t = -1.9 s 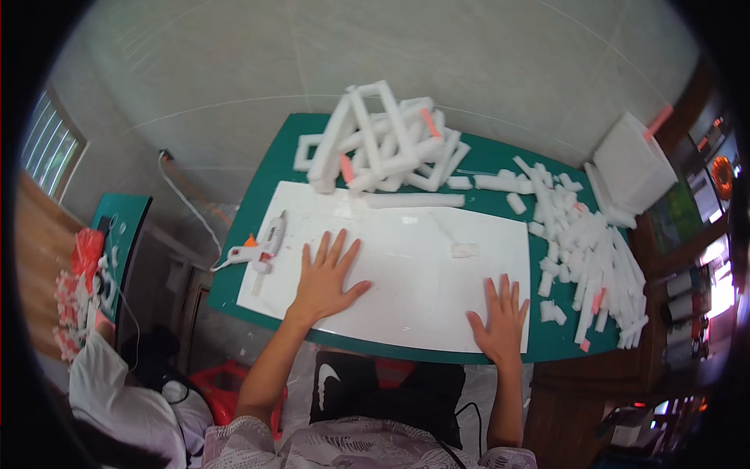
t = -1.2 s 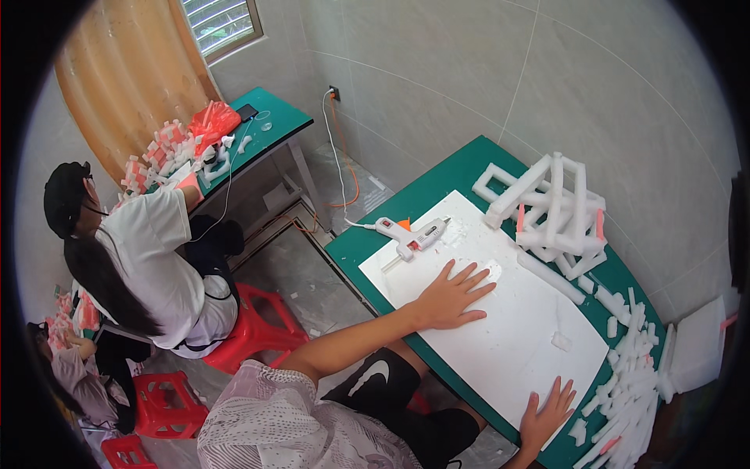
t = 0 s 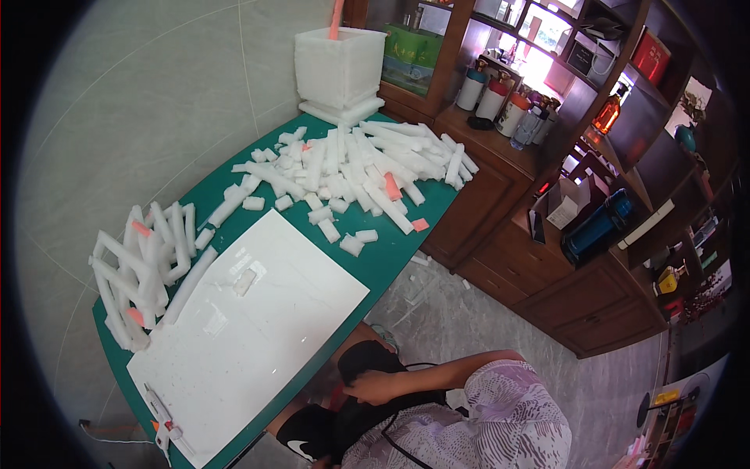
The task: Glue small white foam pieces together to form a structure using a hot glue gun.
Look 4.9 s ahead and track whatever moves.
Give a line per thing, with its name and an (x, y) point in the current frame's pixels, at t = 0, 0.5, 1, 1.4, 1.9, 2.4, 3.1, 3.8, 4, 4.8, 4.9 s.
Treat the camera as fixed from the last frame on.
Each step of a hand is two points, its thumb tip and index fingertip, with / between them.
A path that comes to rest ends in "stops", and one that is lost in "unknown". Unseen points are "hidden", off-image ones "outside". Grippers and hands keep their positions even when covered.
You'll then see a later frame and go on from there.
left hand: (328, 459)/(318, 449) (385, 408)/(381, 402) (408, 414)/(399, 407) (338, 439)/(334, 434) (206, 439)/(205, 436) (314, 424)/(312, 415) (327, 428)/(326, 417) (340, 433)/(341, 423) (342, 428)/(344, 417) (243, 439)/(238, 431) (240, 436)/(235, 427)
right hand: (360, 401)/(347, 393) (444, 373)/(439, 366) (467, 389)/(460, 388) (427, 351)/(424, 347) (311, 297)/(308, 293) (507, 429)/(488, 440) (472, 432)/(441, 431) (585, 346)/(561, 364) (591, 369)/(578, 356) (377, 282)/(361, 268) (350, 279)/(336, 266)

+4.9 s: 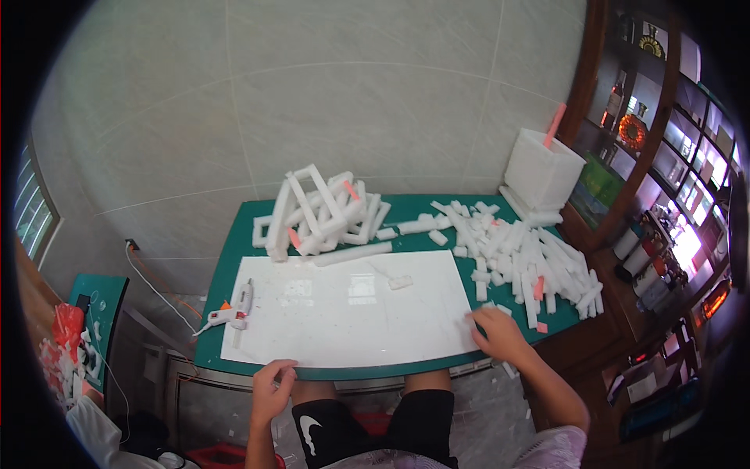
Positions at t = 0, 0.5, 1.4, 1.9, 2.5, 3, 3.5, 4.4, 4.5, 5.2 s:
long thin white foam strip: hidden hidden (526, 196) (400, 278) (386, 295) (386, 295) (386, 295) (386, 295) (386, 295) (360, 323)
white foam strip: hidden hidden hidden (445, 252) (448, 286) (433, 305) (427, 301) (433, 293) (436, 290) (321, 349)
left hand: (290, 370)/(293, 362) (313, 345)/(315, 339) (311, 347)/(312, 342) (315, 347)/(316, 341) (315, 347)/(317, 342) (314, 345)/(316, 341) (315, 347)/(317, 342) (314, 346)/(316, 341) (315, 347)/(317, 341) (332, 357)/(327, 338)
right hand: (473, 331)/(470, 316) (472, 248)/(482, 233) (519, 224)/(514, 222) (435, 285)/(438, 272) (426, 318)/(428, 299) (433, 322)/(439, 304) (440, 320)/(438, 306) (444, 314)/(449, 301) (447, 312)/(452, 299) (381, 338)/(379, 316)

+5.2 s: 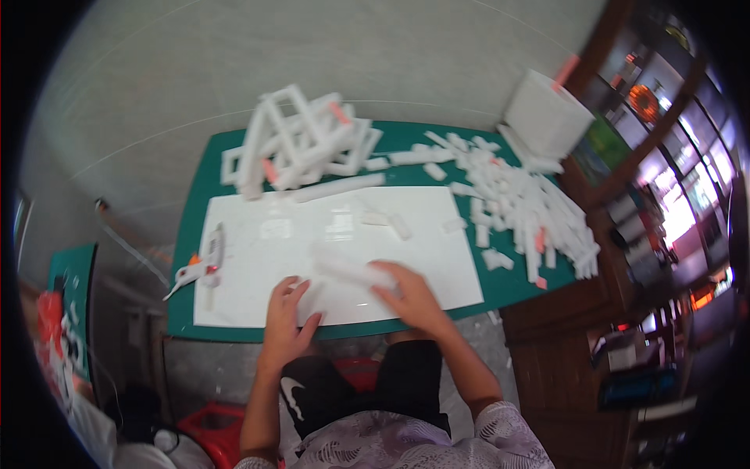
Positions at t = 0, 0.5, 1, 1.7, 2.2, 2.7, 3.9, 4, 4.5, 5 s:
long thin white foam strip: (352, 270) (436, 244) (491, 197) stops
white foam strip: (307, 303) (311, 283) (290, 290) (294, 305) (303, 301) (324, 295) (300, 301) (305, 303) (284, 288) (280, 282)
long white foam strip: hidden hidden hidden (549, 192) (536, 170) (346, 286) (422, 258) (496, 233) (473, 253) (473, 253)
left hand: (321, 311)/(314, 289) (291, 298)/(282, 276) (267, 296)/(256, 271) (272, 293)/(262, 266) (288, 282)/(274, 256) (312, 277)/(296, 248) (282, 277)/(268, 256) (289, 280)/(278, 257) (276, 255)/(273, 238) (281, 249)/(276, 232)
right hand: (375, 288)/(373, 263) (460, 267)/(473, 237) (512, 196)/(522, 190) (534, 206)/(540, 202) (533, 206)/(545, 192) (378, 331)/(372, 308) (445, 292)/(449, 269) (501, 267)/(510, 246) (502, 344)/(515, 326) (427, 457)/(409, 453)

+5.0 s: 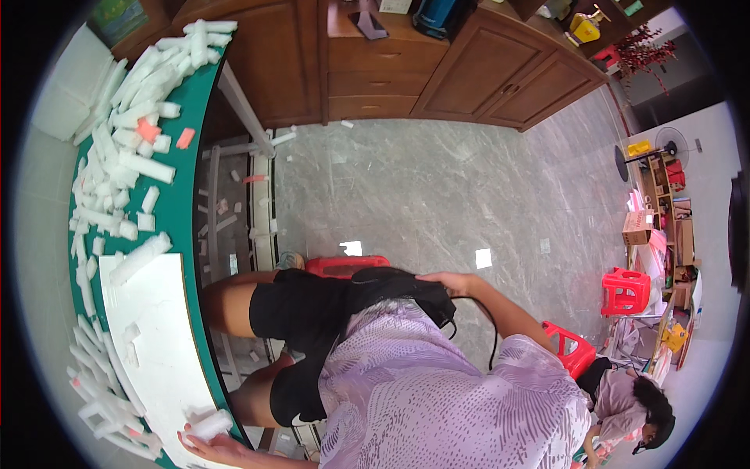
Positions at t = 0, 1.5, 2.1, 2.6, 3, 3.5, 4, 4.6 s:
white foam strip: (211, 426) (217, 416) (212, 402) (189, 400) (195, 384) (201, 400) (200, 393) (198, 394)
white foam strip: hidden (159, 81) (137, 70) (182, 369) (185, 376) (197, 398) stops
small white foam block: (150, 198) (150, 198) (150, 198) (150, 198) (150, 198) (150, 198) (156, 189) (170, 178)
left hand: (182, 432)/(174, 428) (205, 430)/(194, 426) (210, 420)/(195, 417) (191, 407)/(170, 409) (192, 400)/(172, 401) (217, 413)/(198, 414) stops
right hand: (415, 276)/(409, 285) (171, 69)/(166, 63) (148, 71)/(139, 59) (190, 351)/(185, 345) (209, 360)/(204, 354) (204, 377)/(180, 371) (168, 184)/(145, 176) (171, 185)/(166, 174)

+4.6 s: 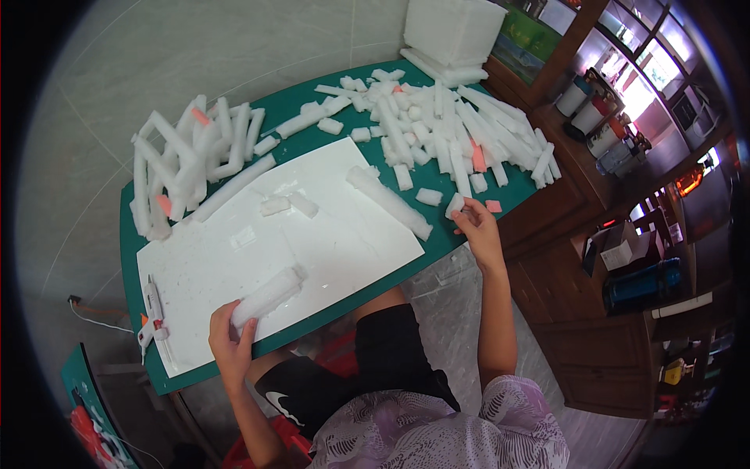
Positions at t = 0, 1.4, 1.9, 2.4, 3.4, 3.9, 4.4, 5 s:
white foam strip: (267, 298) (271, 296) hidden hidden (269, 295) (248, 296) stops
white foam strip: (266, 293) (270, 291) hidden hidden (268, 289) (249, 292) stops
small white foam block: (455, 206) (460, 196) (438, 203) (439, 206) (412, 194) hidden hidden (328, 242)
small white foam block: (429, 197) (429, 197) (426, 203) (425, 200) (401, 200) (332, 223) (304, 237) (305, 239)
right hand: (452, 211)/(452, 198) (454, 176)/(455, 167) (425, 189)/(431, 187) (428, 198)/(433, 183) (412, 204)/(415, 180) (349, 213)/(346, 189) (329, 242)/(310, 215) (347, 234)/(341, 216)

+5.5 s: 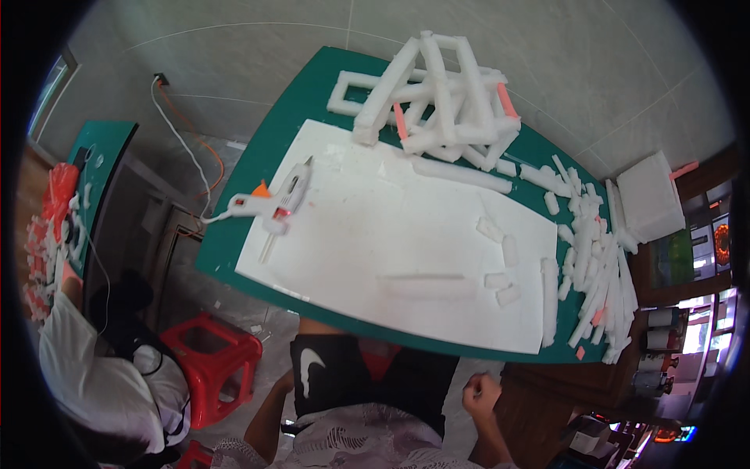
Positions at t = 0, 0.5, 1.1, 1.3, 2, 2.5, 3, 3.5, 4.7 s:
white hot glue gun: (277, 205) (277, 205) (277, 205) (277, 205) (280, 210) (257, 203) (311, 277) (300, 269) (302, 249)
white foam strip: (427, 290) (427, 290) (427, 290) (427, 290) (427, 290) (410, 270) (414, 280) (405, 284) (405, 284)
white foam strip: (427, 283) (427, 283) (427, 283) (427, 283) (450, 256) (468, 252) stops
left hand: (304, 371)/(309, 362) (328, 314)/(332, 305) (301, 319)/(304, 305) (289, 334)/(294, 325) (244, 221)/(262, 192) (251, 235)/(256, 213) (307, 300)/(317, 279) (296, 285)/(304, 266) (300, 272)/(311, 245)
right hand: (476, 374)/(478, 376) (447, 366)/(449, 357) (448, 366)/(450, 358) (456, 378)/(455, 373) (446, 282)/(461, 255) (412, 289)/(422, 261) (426, 282)/(414, 273) (482, 269)/(497, 250) (492, 298)/(499, 273)

